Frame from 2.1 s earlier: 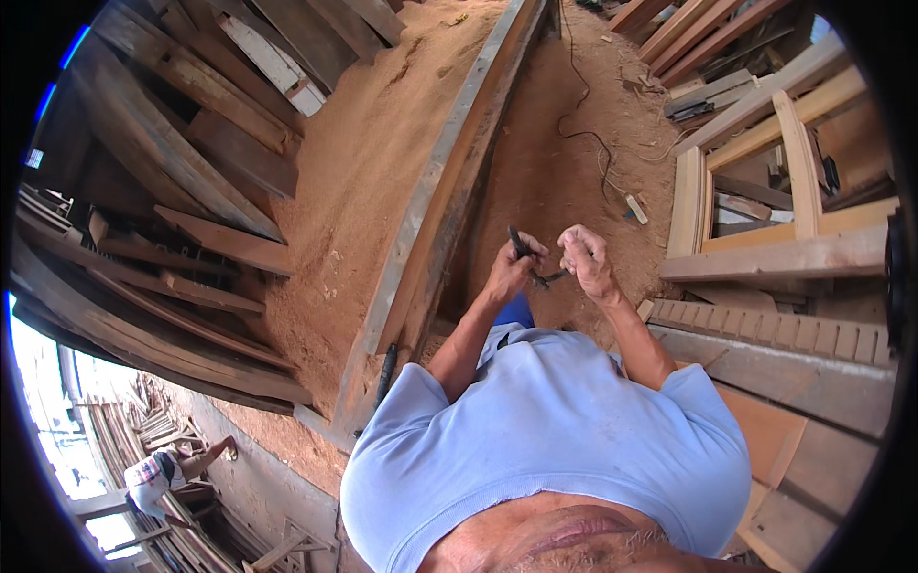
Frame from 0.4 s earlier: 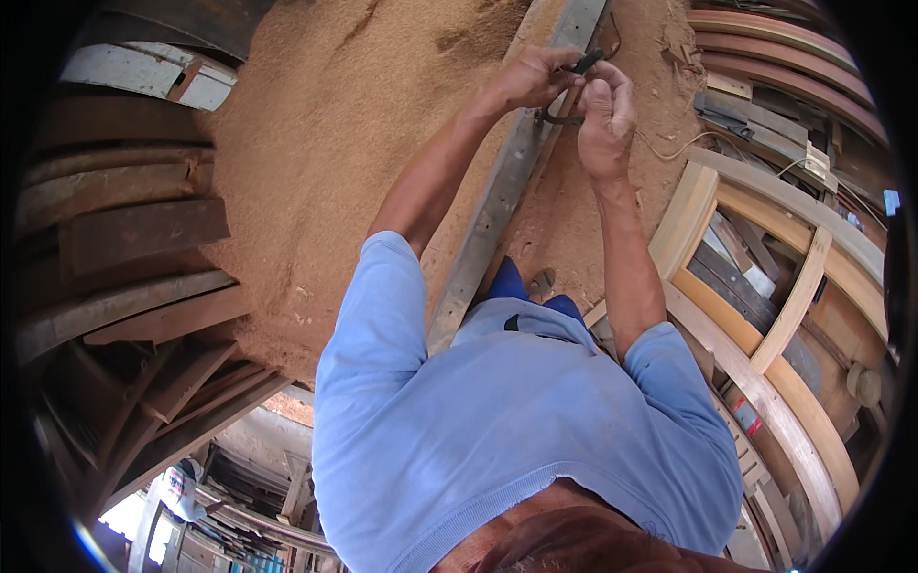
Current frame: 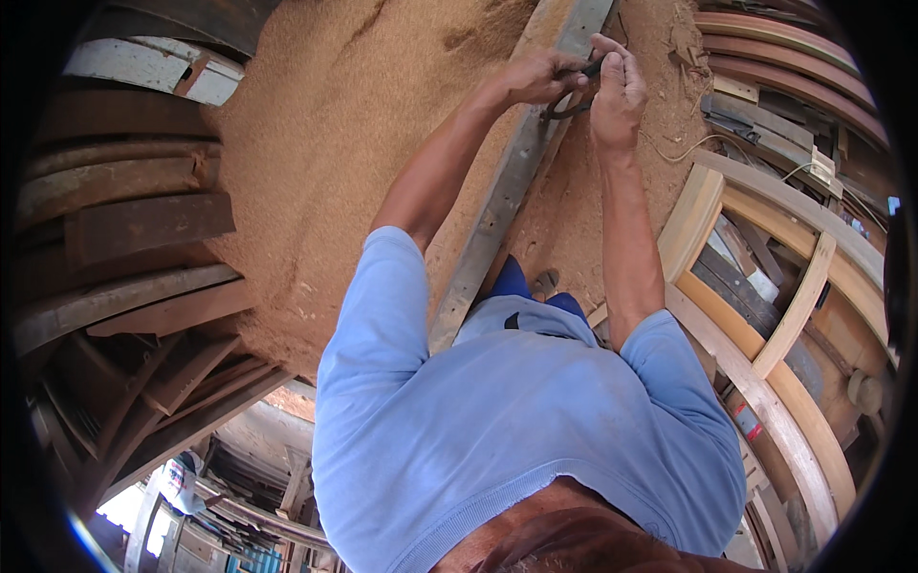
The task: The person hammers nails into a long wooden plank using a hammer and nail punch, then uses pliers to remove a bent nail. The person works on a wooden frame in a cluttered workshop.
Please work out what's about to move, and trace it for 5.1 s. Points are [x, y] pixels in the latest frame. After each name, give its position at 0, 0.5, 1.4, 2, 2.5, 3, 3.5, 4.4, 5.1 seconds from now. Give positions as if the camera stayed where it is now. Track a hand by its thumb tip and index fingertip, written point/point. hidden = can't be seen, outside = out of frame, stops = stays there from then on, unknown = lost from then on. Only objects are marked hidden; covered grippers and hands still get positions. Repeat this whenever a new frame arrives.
long black-handled pliers: [571, 89] [572, 85] [584, 66] [588, 84] [584, 81] [586, 68] [589, 74] [593, 50] [580, 72]
left hand: [581, 82]/[586, 77] [589, 113]/[591, 80] [601, 85]/[588, 57] [596, 117]/[599, 63] [608, 108]/[598, 61] [607, 86]/[595, 50] [610, 107]/[610, 55] [613, 79]/[594, 38] [603, 94]/[586, 53]
right hand: [612, 55]/[598, 42] [593, 28]/[592, 36] [601, 15]/[595, 24] [606, 54]/[605, 43] [604, 37]/[596, 42] [608, 24]/[597, 37] [612, 30]/[600, 35] [609, 10]/[601, 23] [602, 23]/[592, 42]

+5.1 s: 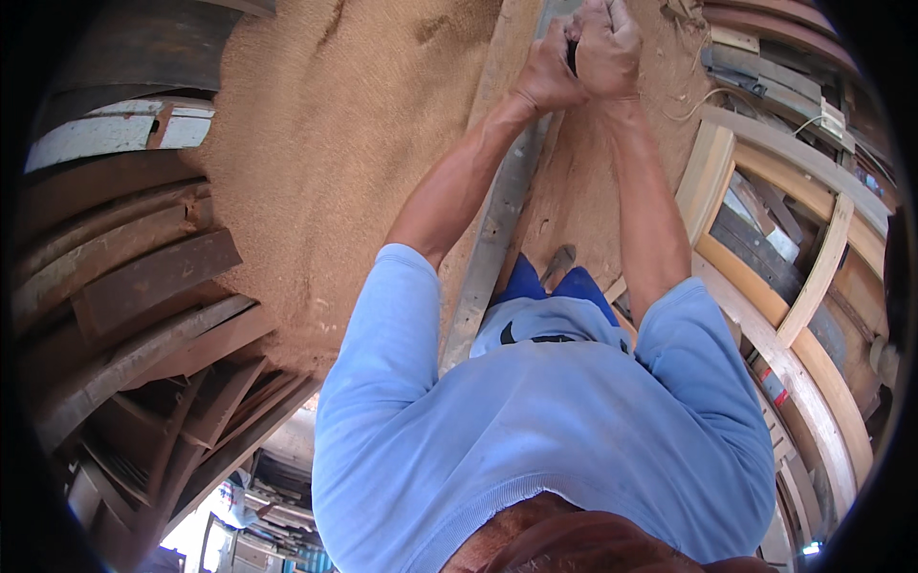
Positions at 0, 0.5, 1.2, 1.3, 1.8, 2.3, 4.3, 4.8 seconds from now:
long black-handled pliers: [572, 54] [599, 51] [592, 76] [626, 82] [620, 51] [508, 134] [547, 140] [512, 173]
left hand: [601, 75]/[575, 30] [597, 80]/[562, 18] [531, 144]/[513, 105] [528, 144]/[514, 106] [528, 134]/[478, 118] [449, 134]/[440, 123] [509, 105]/[495, 141] [490, 132]/[473, 160]
right hand: outside/[581, 20] [625, 8]/outside [665, 49]/[656, 3] [686, 42]/[676, 3] outside [467, 53]/[447, 76] [546, 188]/[548, 156] [503, 241]/[514, 209]

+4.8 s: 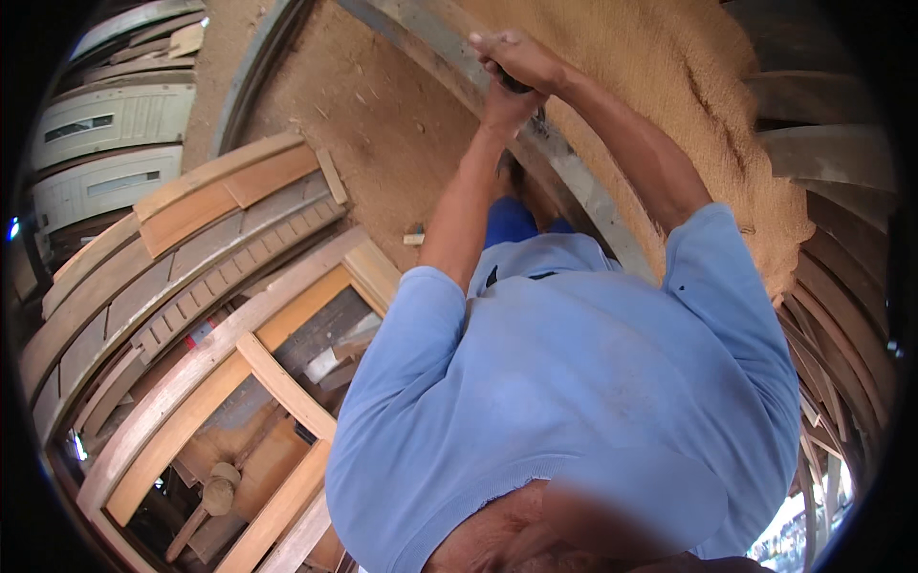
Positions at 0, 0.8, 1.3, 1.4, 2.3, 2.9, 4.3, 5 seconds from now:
long black-handled pliers: [512, 80] [513, 99] hidden hidden hidden [468, 64] [523, 75] [504, 75]
left hand: [550, 88]/[535, 67] [546, 101]/[528, 78] [550, 85]/[525, 66] [556, 79]/[529, 56] [547, 82]/[531, 66] [521, 86]/[499, 68] [561, 103]/[543, 85] [552, 90]/[529, 68]
right hand: [471, 40]/[486, 65] [486, 65]/[495, 80] [467, 45]/[488, 65] [474, 33]/[492, 56] [473, 33]/[486, 50] [439, 58]/[458, 67] [496, 60]/[508, 80] [474, 50]/[478, 64]

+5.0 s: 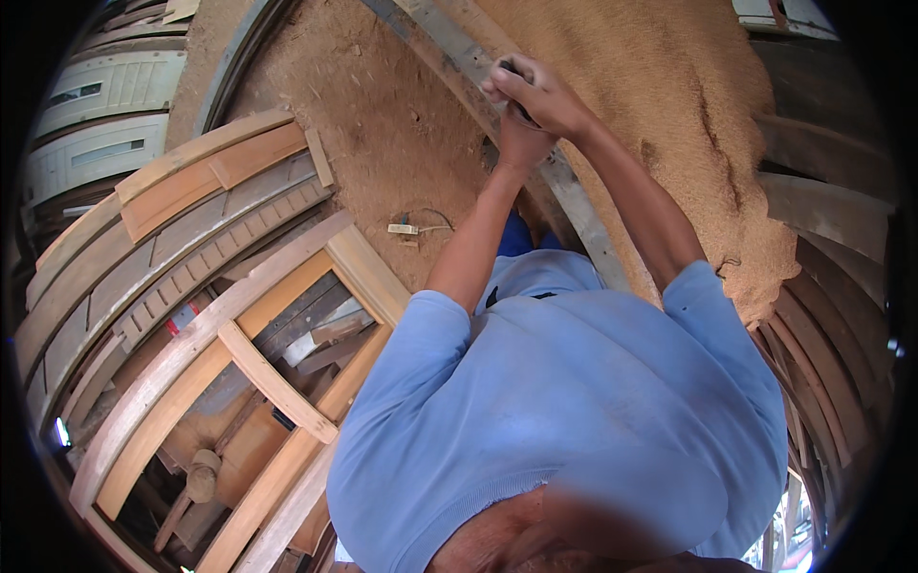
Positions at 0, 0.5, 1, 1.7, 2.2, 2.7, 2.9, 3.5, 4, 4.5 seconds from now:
long black-handled pliers: [519, 97] [517, 78] [522, 94] [563, 99] [559, 96] [577, 78] [605, 106] [597, 164] [513, 172] [494, 176]
left hand: [565, 115]/[545, 88] [560, 122]/[550, 106] [557, 108]/[549, 99] [514, 143]/[488, 121] [520, 130]/[510, 128] [519, 130]/[504, 119] [545, 155]/[536, 143] [459, 217]/[460, 221] [390, 181]/[390, 189] outside
right hand: [494, 73]/[493, 85] [482, 65]/[502, 87] [478, 49]/[485, 64] [566, 28]/[562, 46] [541, 58]/[541, 76] [596, 26]/[586, 45] [630, 63]/[616, 79] [574, 134]/[575, 141] [502, 167]/[526, 169] [483, 169]/[501, 159]

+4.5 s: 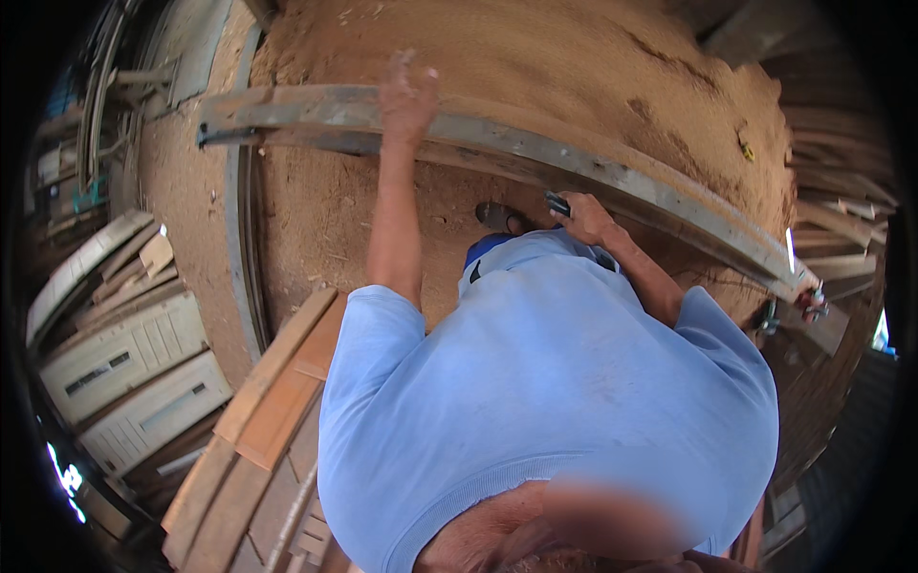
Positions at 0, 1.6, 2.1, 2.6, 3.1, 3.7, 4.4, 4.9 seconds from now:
long black-handled pliers: [567, 211] [689, 235] [649, 191] [387, 212] [356, 301] [302, 257] [224, 200] [247, 257]
claw hammer with black grip: [229, 138] [229, 138] [229, 138] [229, 138] [229, 138] [223, 134] [218, 184] [257, 269]
left hand: [436, 78]/[407, 54] [574, 192]/[566, 153] [603, 212]/[601, 188] [434, 228]/[399, 202] [359, 285]/[363, 285] [307, 248]/[314, 249] [225, 189]/[234, 187] [260, 255]/[260, 258]
right hand: [556, 211]/[560, 195] [687, 238]/[707, 236] [628, 189]/[635, 182] [368, 220]/[374, 206] [304, 210]/[302, 191] [252, 136]/[252, 120] [231, 206]/[239, 195] [231, 180]/[239, 171]

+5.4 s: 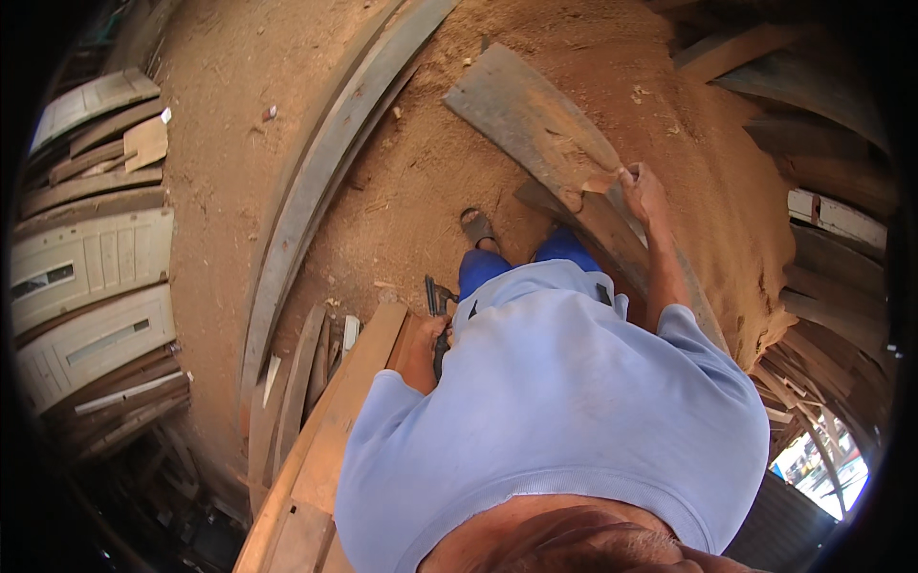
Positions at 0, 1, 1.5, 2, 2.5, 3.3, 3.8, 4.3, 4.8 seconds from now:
long black-handled pliers: [432, 301] [474, 238] [445, 211] [332, 235] [349, 186] [273, 47] [312, 76] [268, 63] [285, 58]
claw hammer with black grip: [442, 332] [485, 250] [453, 214] [338, 255] [354, 183] [264, 69] [302, 71] [272, 61] [286, 53]
small wooden hand tool: hidden [530, 96] [530, 96] [530, 96] [530, 96] [530, 96] [530, 96] [543, 128] [414, 60]
left hand: [452, 314]/[448, 315] [490, 271]/[478, 269] [454, 236]/[443, 234] [351, 250]/[349, 255] [340, 216]/[339, 218] [273, 69]/[270, 71] [283, 83]/[287, 71] [262, 68]/[267, 60] [271, 65]/[275, 60]
right hand: [620, 169]/[628, 169] [596, 192]/[596, 184] [604, 139]/[608, 141] [548, 74]/[558, 84] [555, 84]/[563, 95] [456, 32]/[462, 44] [509, 85]/[509, 96] [532, 123]/[544, 126] [413, 70]/[419, 65]

